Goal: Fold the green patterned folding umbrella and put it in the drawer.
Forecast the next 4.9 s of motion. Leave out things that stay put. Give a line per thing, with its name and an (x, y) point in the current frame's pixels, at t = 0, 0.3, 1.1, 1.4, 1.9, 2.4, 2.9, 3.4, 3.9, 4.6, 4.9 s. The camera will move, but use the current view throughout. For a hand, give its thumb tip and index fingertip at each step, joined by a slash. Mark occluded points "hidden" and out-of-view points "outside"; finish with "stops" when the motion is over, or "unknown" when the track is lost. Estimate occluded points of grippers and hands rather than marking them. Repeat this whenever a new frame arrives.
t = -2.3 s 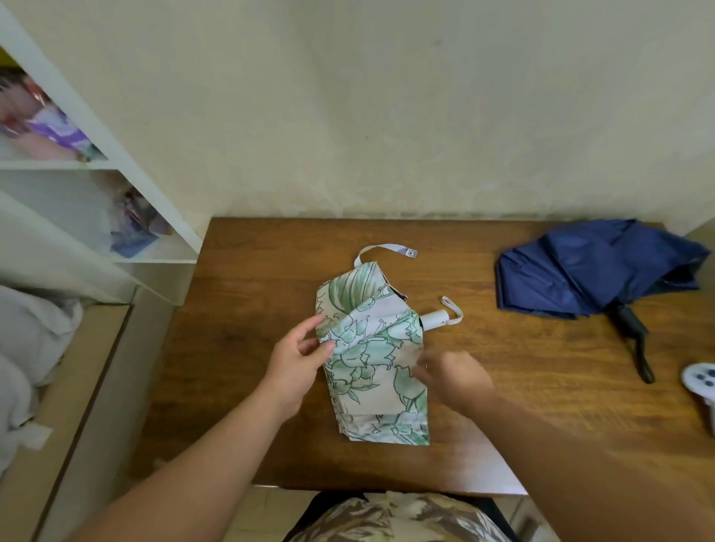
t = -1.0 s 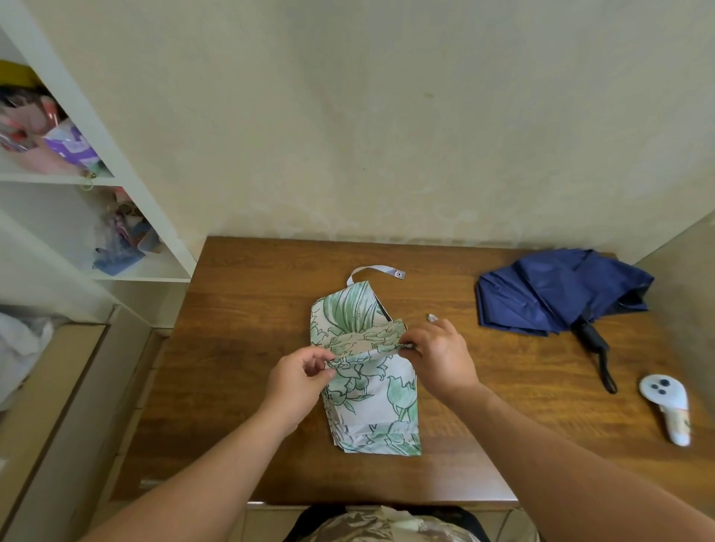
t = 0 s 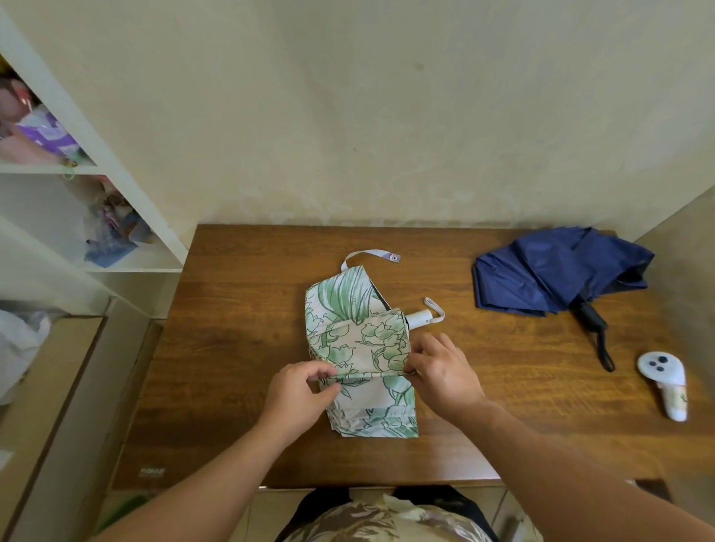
left hand: (340, 385)/(339, 375) (332, 365)/(333, 361) (335, 378)/(338, 369) (332, 384)/(337, 377) (340, 393)/(339, 380) (365, 358)/(377, 335) (367, 403)/(379, 384) (348, 445)/(364, 415) (379, 417)/(380, 389) (364, 467)/(366, 422) (363, 431)/(372, 413)
right hand: (408, 375)/(409, 371) (409, 380)/(409, 376) (412, 378)/(414, 378) (415, 384)/(417, 385) (416, 392)/(417, 393) (408, 410)/(413, 409) (386, 382)/(379, 373) (403, 398)/(397, 364) (419, 401)/(398, 366) (405, 419)/(393, 378) (405, 419)/(392, 377)

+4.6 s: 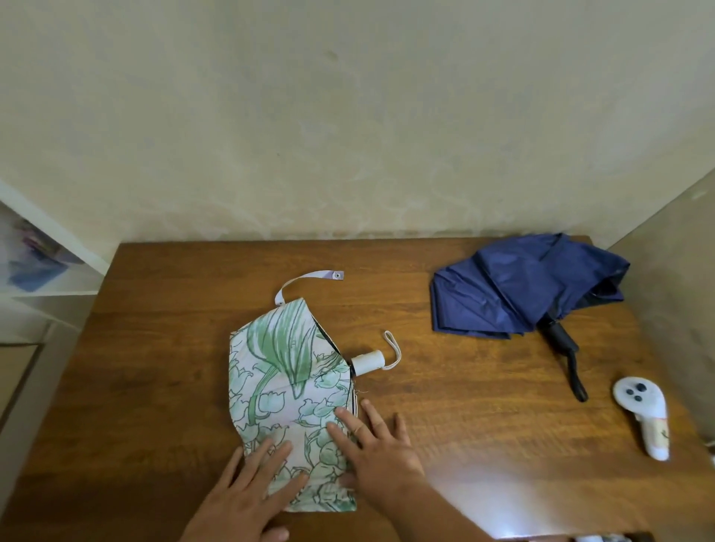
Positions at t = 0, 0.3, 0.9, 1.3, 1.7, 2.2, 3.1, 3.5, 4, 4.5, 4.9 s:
green patterned folding umbrella: (295, 397) (294, 396) (295, 399) (292, 399) (293, 412) (291, 428) (291, 435) (294, 437) (299, 438) stops
left hand: (289, 537)/(298, 476) (286, 495)/(300, 470) (225, 362)/(218, 368) (244, 329)/(232, 310) (241, 368)/(235, 354) (242, 416)/(240, 395) (241, 422)/(240, 408) (241, 435)/(241, 432) (250, 466)/(265, 448) (276, 468)/(296, 426) (285, 482)/(300, 438)
right hand: (343, 473)/(329, 423) (341, 474)/(328, 421) (343, 479)/(328, 420) (343, 476)/(326, 417) (344, 399)/(338, 388) (319, 363)/(304, 333) (334, 390)/(327, 388) (339, 409)/(335, 408) (352, 444)/(341, 440) (340, 443)/(329, 434) (333, 446)/(315, 435)

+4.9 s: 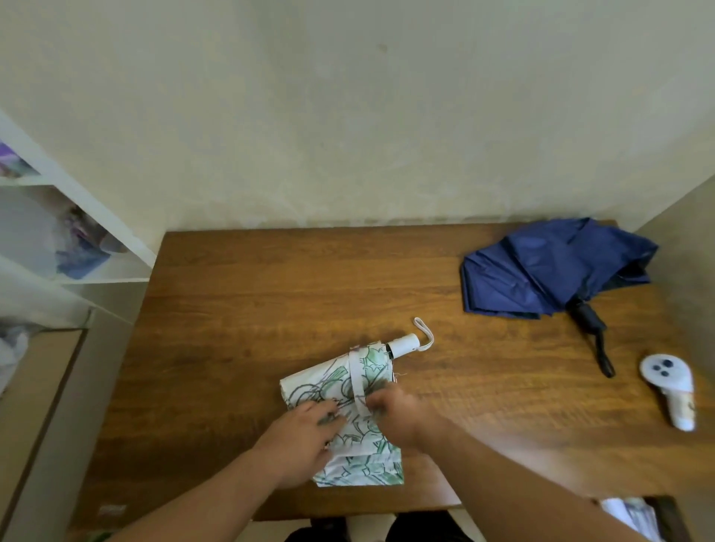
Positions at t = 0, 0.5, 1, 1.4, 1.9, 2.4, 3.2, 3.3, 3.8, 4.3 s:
green patterned folding umbrella: (351, 405) (351, 406) (344, 405) (352, 405) (352, 412) (354, 418) (320, 339) (319, 306) (356, 234) (482, 254)
left hand: (338, 445)/(348, 407) (332, 436)/(344, 407) (332, 479)/(348, 438) (349, 389)/(339, 347) (349, 398)/(328, 366) (350, 412)/(322, 381) (298, 344)/(286, 314) (281, 307)/(280, 278) (326, 239)/(300, 171) (556, 255)/(586, 69)
right hand: (380, 414)/(361, 405) (423, 440)/(414, 446) (372, 414)/(361, 390) (386, 420)/(361, 386) (354, 381)/(343, 352) (377, 400)/(366, 366) (364, 336)/(342, 315) (364, 322)/(341, 289) (440, 271)/(412, 217) (575, 230)/(554, 198)

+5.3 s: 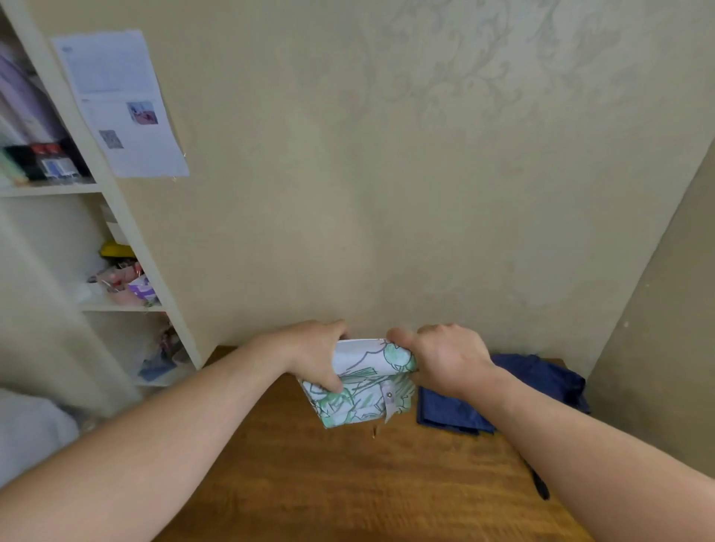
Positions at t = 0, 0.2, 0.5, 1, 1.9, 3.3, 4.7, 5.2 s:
green patterned folding umbrella: (366, 372) (365, 362) (354, 369) (322, 344) (276, 362) (295, 333) (288, 334) (290, 336)
left hand: (342, 389)/(349, 339) (343, 370)/(366, 326) (336, 379)/(337, 344) (288, 350)/(300, 333) (243, 383)/(264, 376) (279, 342)/(277, 323) (263, 345)/(279, 320) (275, 354)/(305, 305)
right hand: (414, 364)/(393, 332) (409, 365)/(407, 349) (392, 382)/(390, 364) (352, 365)/(348, 347) (304, 353)/(307, 328) (317, 346)/(326, 337) (313, 350)/(321, 334) (313, 348)/(318, 332)

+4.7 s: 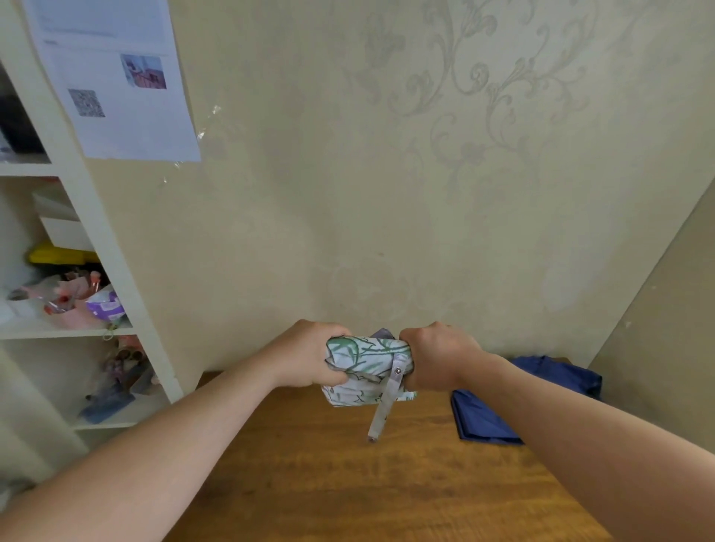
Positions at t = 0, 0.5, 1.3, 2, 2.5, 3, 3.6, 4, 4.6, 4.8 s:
green patterned folding umbrella: (371, 361) (374, 363) (377, 349) (379, 346) (379, 341) (376, 341) (378, 347) stops
left hand: (345, 378)/(357, 344) (369, 389)/(388, 325) (338, 347)/(349, 335) (347, 357)/(349, 339) (321, 348)/(341, 335) (320, 339)/(338, 333) (336, 362)/(344, 349) (337, 351)/(351, 326) (341, 351)/(349, 340) (343, 354)/(347, 343)
right hand: (406, 379)/(411, 358) (403, 376)/(402, 355) (384, 368)/(396, 347) (402, 352)/(411, 336) (398, 356)/(410, 343) (393, 356)/(404, 332) (402, 357)/(403, 335) (400, 365)/(395, 349) (392, 371)/(392, 351) (390, 366)/(396, 337)

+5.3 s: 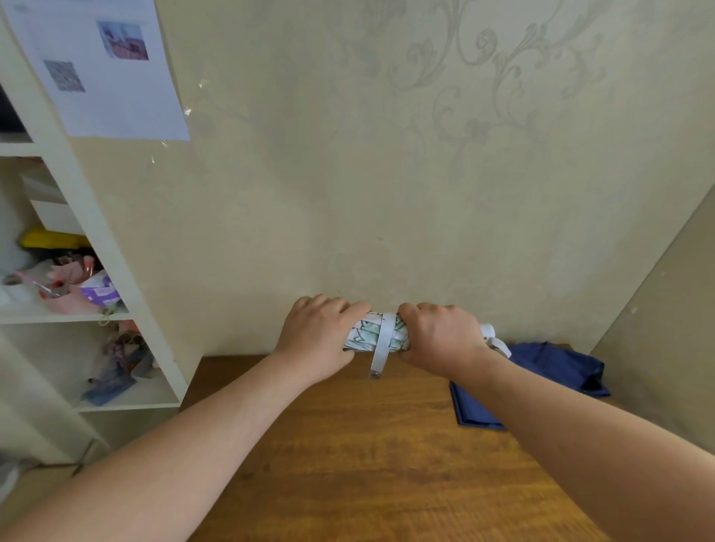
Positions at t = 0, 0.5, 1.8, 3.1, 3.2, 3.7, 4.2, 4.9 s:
green patterned folding umbrella: (382, 332) (403, 303) (397, 316) (364, 334) (362, 337) (357, 345) (355, 338) (373, 321)
left hand: (353, 345)/(366, 304) (369, 328)/(372, 326) (377, 314)/(380, 320) (358, 315)/(353, 324) (359, 320)/(357, 327) (356, 319)/(352, 327) (343, 312)/(343, 315) (350, 324)/(350, 321)
right hand: (404, 340)/(409, 321) (412, 324)/(424, 307) (388, 341)/(387, 333) (369, 337)/(381, 325) (367, 341)/(380, 335) (371, 331)/(380, 338) (361, 355)/(369, 319) (380, 329)/(388, 319)

